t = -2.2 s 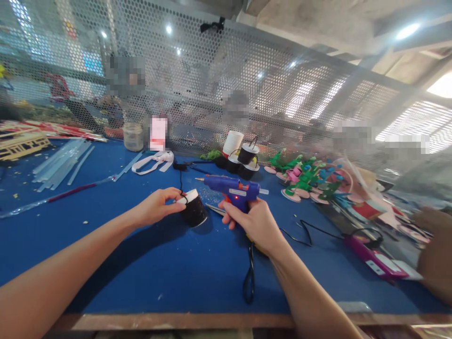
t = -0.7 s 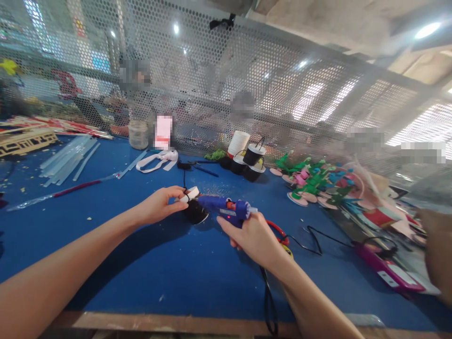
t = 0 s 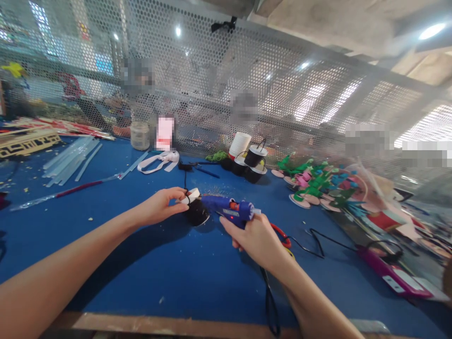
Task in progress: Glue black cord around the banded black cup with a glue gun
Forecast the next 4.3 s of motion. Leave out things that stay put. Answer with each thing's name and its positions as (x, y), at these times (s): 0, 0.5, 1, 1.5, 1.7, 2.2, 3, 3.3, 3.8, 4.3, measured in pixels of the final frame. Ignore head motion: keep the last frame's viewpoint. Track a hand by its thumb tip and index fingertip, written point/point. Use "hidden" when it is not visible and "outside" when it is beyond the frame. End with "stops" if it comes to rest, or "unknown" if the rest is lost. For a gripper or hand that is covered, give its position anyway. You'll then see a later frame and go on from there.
blue hot glue gun: (232, 208) (234, 208) (227, 213) (239, 201) (238, 202) (238, 205) (238, 206) (235, 209) (233, 210) (236, 200)
left hand: (189, 206)/(186, 211) (189, 207)/(187, 211) (189, 207)/(186, 213) (187, 209)/(198, 203) (187, 209)/(198, 202) (187, 209)/(191, 209) (188, 209)/(197, 204) (187, 209)/(195, 206) (187, 209)/(195, 207) (186, 209)/(196, 199)
right hand: (219, 220)/(226, 232) (222, 217)/(229, 231) (218, 224)/(225, 235) (226, 212)/(234, 227) (226, 213)/(233, 229) (223, 216)/(232, 231) (224, 218)/(232, 233) (222, 220)/(230, 233) (220, 222)/(227, 233) (223, 211)/(229, 223)

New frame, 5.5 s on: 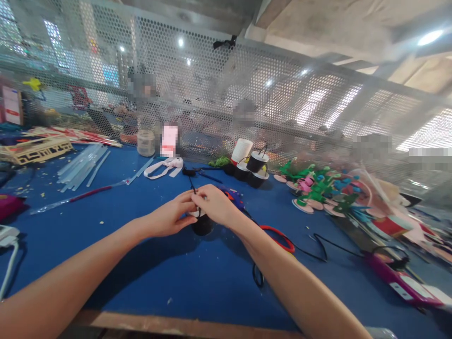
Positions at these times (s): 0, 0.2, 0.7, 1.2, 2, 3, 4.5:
black cord: (193, 186) (204, 183) (210, 193) (209, 199) (204, 202) (201, 196) (199, 191)
left hand: (196, 218)/(199, 220) (196, 215)/(195, 217) (198, 217)/(199, 219) (200, 220)/(194, 223) (197, 224)/(199, 216) (206, 223)/(207, 222) (203, 219)/(202, 222)
right hand: (193, 194)/(195, 209) (210, 191)/(208, 196) (223, 206)/(224, 209) (220, 205)/(221, 209) (214, 210)/(221, 215) (209, 217)/(213, 223) (230, 197)/(232, 195)

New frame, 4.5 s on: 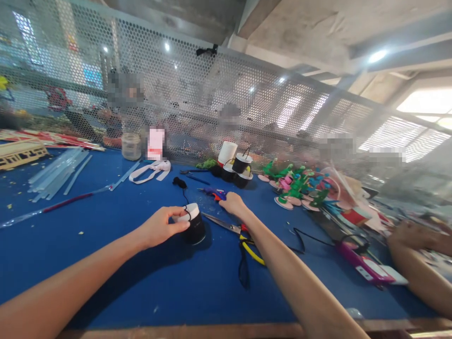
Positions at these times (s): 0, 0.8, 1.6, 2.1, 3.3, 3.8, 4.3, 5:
blue hot glue gun: (218, 195) (222, 214) (220, 216) (219, 217) (226, 212) stops
black cup with white band: (194, 224) (189, 217) stops
left hand: (190, 223)/(189, 227) (183, 214)/(182, 218) (183, 215)/(182, 219) (184, 215)/(181, 220) (182, 216)/(183, 220) (182, 216)/(191, 210) stops
right hand: (217, 199)/(219, 197) (213, 224)/(220, 235) (217, 226)/(222, 236) (216, 226)/(220, 238) (218, 222)/(223, 231) (220, 220)/(229, 233) stops

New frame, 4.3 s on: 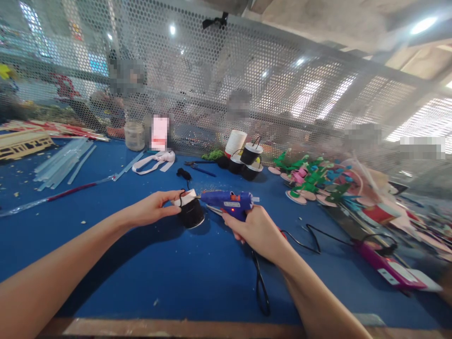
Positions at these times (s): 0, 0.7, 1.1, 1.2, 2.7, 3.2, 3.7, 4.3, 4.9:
blue hot glue gun: (232, 202) (231, 202) (231, 203) (231, 204) (231, 201) (230, 200) (230, 207) (232, 201) (237, 185)
right hand: (223, 214)/(231, 227) (223, 214)/(233, 228) (223, 216)/(231, 228) (224, 217)/(228, 226) (223, 213)/(230, 222) (223, 211)/(234, 226) (221, 218)/(227, 229) (223, 213)/(229, 221) (226, 193)/(230, 197)

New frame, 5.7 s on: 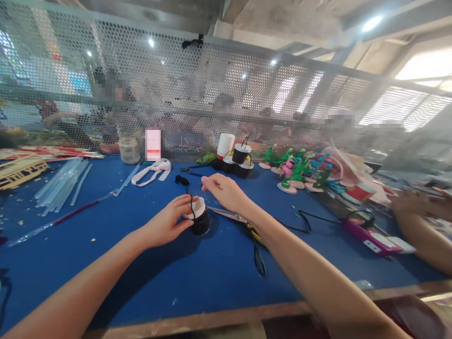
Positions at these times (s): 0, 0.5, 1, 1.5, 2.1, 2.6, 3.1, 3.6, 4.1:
black cup with white band: (198, 217) (199, 217) (200, 223) (201, 226) (199, 226) (199, 224) (197, 228) (194, 230) (190, 221)
black cord: (189, 193) (198, 189) (199, 191) (200, 192) (202, 194) (202, 201) (198, 203) (194, 204) (197, 195)
left hand: (191, 220)/(200, 216) (192, 217)/(195, 216) (194, 218)/(200, 214) (194, 220)/(193, 224) (186, 222)/(193, 224) (186, 231)/(193, 219) (198, 224)/(199, 224) (196, 222)/(193, 227) (190, 216)/(190, 220)
right hand: (201, 180)/(204, 193) (203, 195)/(203, 201) (213, 201)/(213, 206) (211, 203)/(217, 208) (211, 208)/(218, 212) (209, 211)/(215, 213) (203, 216)/(208, 223) (203, 209)/(205, 209) (196, 176)/(195, 174)

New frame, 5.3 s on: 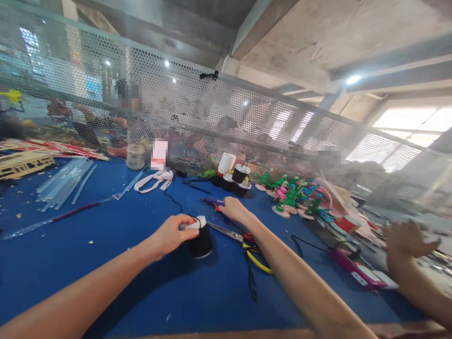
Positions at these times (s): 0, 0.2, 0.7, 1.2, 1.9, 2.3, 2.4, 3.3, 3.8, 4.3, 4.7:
blue hot glue gun: (217, 204) (217, 204) (241, 197) (229, 221) (227, 223) (229, 221) (228, 223) (231, 220) (229, 223) (231, 219) (231, 219)
black cup with white band: (200, 237) (199, 230) stops
left hand: (199, 230)/(196, 232) (196, 226)/(193, 229) (193, 228)/(186, 231) (190, 222)/(187, 226) (191, 223)/(187, 227) stops
right hand: (215, 202)/(216, 200) (217, 205)/(218, 203) (235, 210)/(231, 209) (220, 229)/(221, 237) (220, 232)/(223, 243) (220, 231)/(225, 243) (220, 232)/(224, 243) (222, 230)/(230, 244) (221, 232)/(226, 243) (223, 227)/(229, 240) (223, 228)/(231, 244)

